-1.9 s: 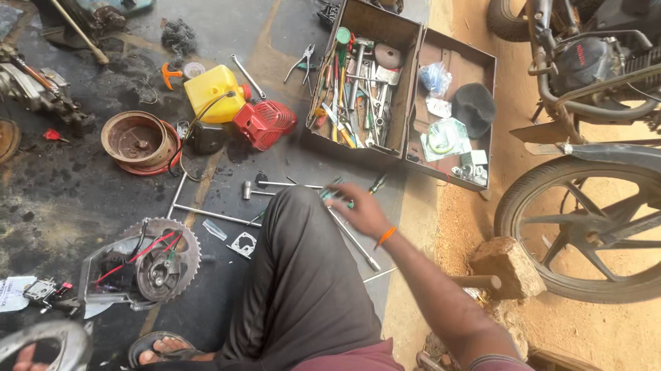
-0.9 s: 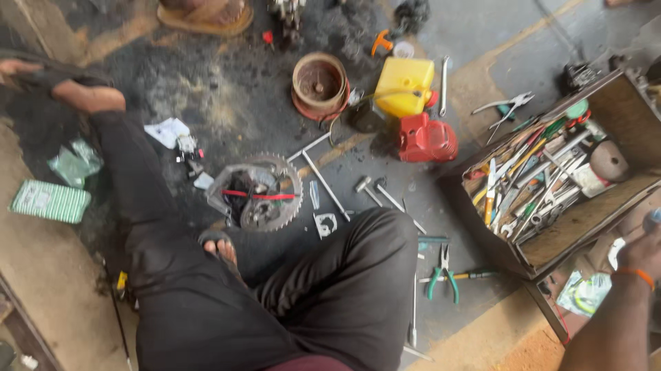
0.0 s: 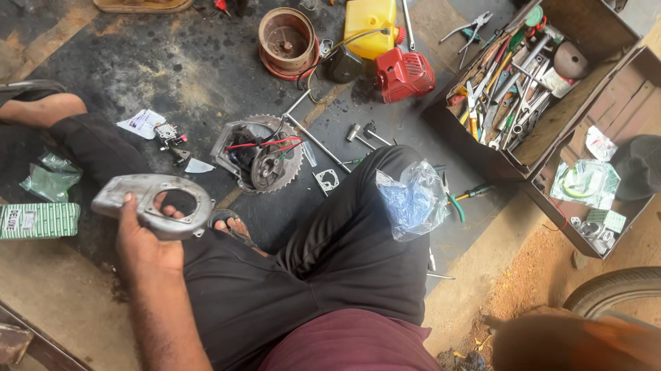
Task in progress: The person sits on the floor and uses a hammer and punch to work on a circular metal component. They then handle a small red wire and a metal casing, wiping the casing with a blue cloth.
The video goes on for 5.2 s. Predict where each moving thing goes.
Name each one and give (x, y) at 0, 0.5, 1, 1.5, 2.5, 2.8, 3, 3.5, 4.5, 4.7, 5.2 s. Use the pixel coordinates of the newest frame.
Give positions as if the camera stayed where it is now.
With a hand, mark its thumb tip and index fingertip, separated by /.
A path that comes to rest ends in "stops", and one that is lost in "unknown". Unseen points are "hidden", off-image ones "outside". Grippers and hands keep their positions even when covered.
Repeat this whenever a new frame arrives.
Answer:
silver metal casing: (154, 205) (212, 235) (319, 203) (333, 182) (364, 160) (366, 162) (362, 145) (360, 113) (385, 171) (386, 193) (400, 174)
blue cloth: (407, 206) (399, 215) (390, 216) (361, 202) (383, 191) (386, 205) (444, 172) (408, 210) (385, 175) (405, 149) (410, 176)
clear plastic bag: (412, 201) (405, 208) (394, 215) (368, 199) (391, 177) (399, 188) (392, 170) (404, 127) outside stops
left hand: (126, 197)/(141, 188) (198, 227)/(190, 214) (349, 227)/(341, 211) (370, 200)/(353, 189) (368, 162)/(367, 172) (375, 164)/(372, 174) (369, 148)/(365, 150) (376, 118)/(374, 125) (368, 157)/(385, 162) (368, 156)/(389, 169) (378, 161)/(404, 163)
right hand: (417, 212)/(423, 163) (407, 198)/(418, 177) (402, 233)/(412, 207) (374, 228)/(387, 219) (393, 216)/(411, 165) (391, 221)/(393, 179) (450, 179)/(445, 156) (402, 226)/(410, 197) (381, 194)/(377, 167) (408, 160)/(408, 139) (396, 204)/(395, 174)

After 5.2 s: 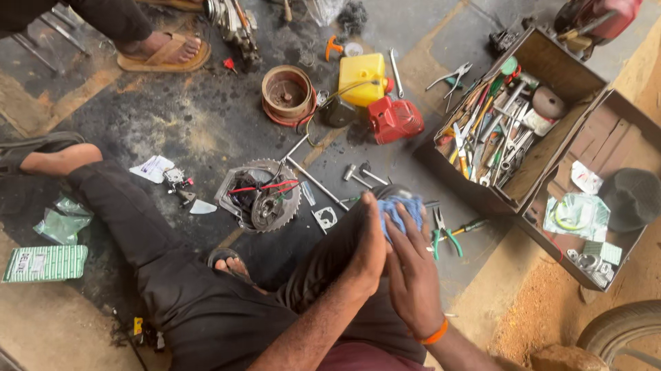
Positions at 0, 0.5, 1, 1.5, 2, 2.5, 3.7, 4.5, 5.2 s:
silver metal casing: (393, 211) (397, 232) (377, 228) (376, 227) (391, 227) (395, 220) (403, 212) (376, 215) (361, 219)
blue cloth: (401, 213) (443, 161) (405, 214) (401, 240) (433, 232) (418, 266) (435, 242) (456, 239) (401, 238)
left hand: (371, 200)/(397, 201) (373, 201)/(406, 208) (361, 202)/(374, 206) (358, 203)/(374, 203) (379, 212)/(388, 205) (377, 190)/(397, 201) (377, 191)/(399, 196) (342, 191)/(366, 195) (327, 199)/(348, 199)
right hand: (389, 240)/(386, 212) (447, 160)/(433, 158) (412, 226)/(406, 208) (402, 263)/(408, 248) (428, 244)/(426, 223) (428, 280)/(430, 265) (427, 268)/(428, 258) (442, 257)/(446, 243) (402, 250)/(403, 235)

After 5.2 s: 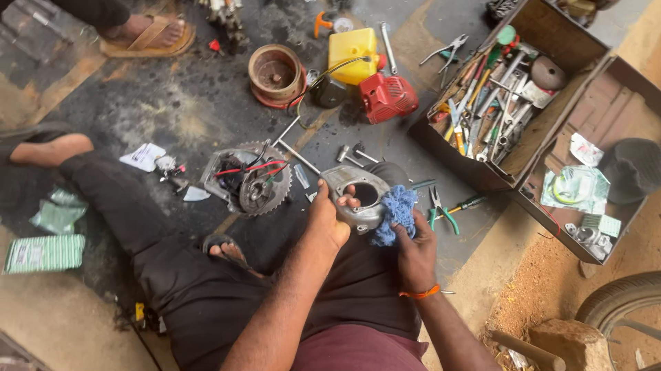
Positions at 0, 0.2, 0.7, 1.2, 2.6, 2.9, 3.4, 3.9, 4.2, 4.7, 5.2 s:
silver metal casing: (355, 198) (366, 193) (412, 191) (413, 186) (411, 183) (394, 187) (369, 189) (364, 207) (374, 210) (372, 203) (397, 209)
blue cloth: (396, 214) (453, 204) (405, 256) (425, 210) (408, 219) (446, 223) (348, 217) (373, 178) (355, 235) (377, 187) (403, 205)
left hand: (321, 178)/(342, 178) (331, 169)/(353, 173) (422, 191)/(408, 192) (413, 180)/(400, 180) (413, 169)/(400, 176) (384, 157)/(390, 167) (319, 179)/(364, 180) (357, 192)/(375, 187) (359, 189)/(377, 189) (364, 169)/(365, 171) (393, 177)/(383, 177)
right hand: (397, 226)/(397, 212) (446, 205)/(447, 197) (403, 253)/(400, 231) (429, 239)/(419, 218) (413, 239)/(407, 221) (460, 216)/(436, 208) (346, 245)/(357, 221) (368, 213)/(371, 193) (369, 260)/(355, 244) (367, 215)/(368, 200) (418, 233)/(407, 218)

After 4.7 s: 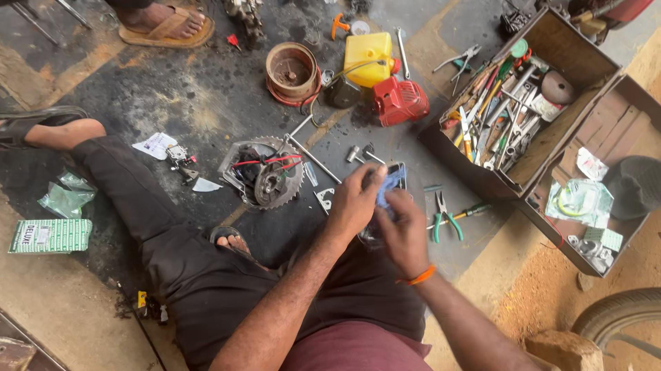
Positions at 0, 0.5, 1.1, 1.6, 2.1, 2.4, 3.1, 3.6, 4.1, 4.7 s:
silver metal casing: (384, 204) (409, 211) (415, 198) (417, 193) (414, 191) (402, 205) (412, 192) (399, 206) (392, 211) (391, 250)
blue cloth: (389, 189) (414, 208) (414, 216) (414, 222) (405, 252) (429, 173) (413, 241) (392, 245) (462, 231) (416, 180)
left hand: (379, 170)/(378, 172) (408, 179)/(397, 178) (425, 183)/(409, 179) (429, 181)/(415, 173) (425, 165)/(404, 164) (424, 157)/(407, 164) (424, 165)/(408, 167) (414, 161)/(403, 168) (400, 161)/(388, 174) (384, 217)/(385, 202)
right hand: (379, 215)/(380, 200) (428, 236)/(417, 220) (399, 248)/(395, 231) (420, 257)/(410, 235) (407, 242)/(402, 230) (417, 204)/(417, 184) (412, 234)/(409, 225) (410, 254)/(404, 249) (477, 216)/(469, 205) (416, 182)/(413, 181)

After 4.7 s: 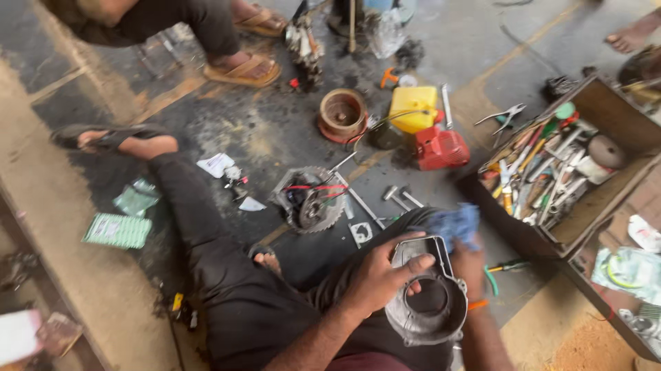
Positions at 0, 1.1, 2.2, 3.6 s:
silver metal casing: (426, 292) (368, 301) (436, 275) (436, 275)
left hand: (423, 256)/(424, 243) (327, 259)/(332, 246) (291, 183)/(285, 182) (283, 189)/(289, 192)
right hand: (455, 229)/(452, 227) (390, 296)/(370, 272) (327, 249)/(346, 200) (327, 236)/(335, 176)

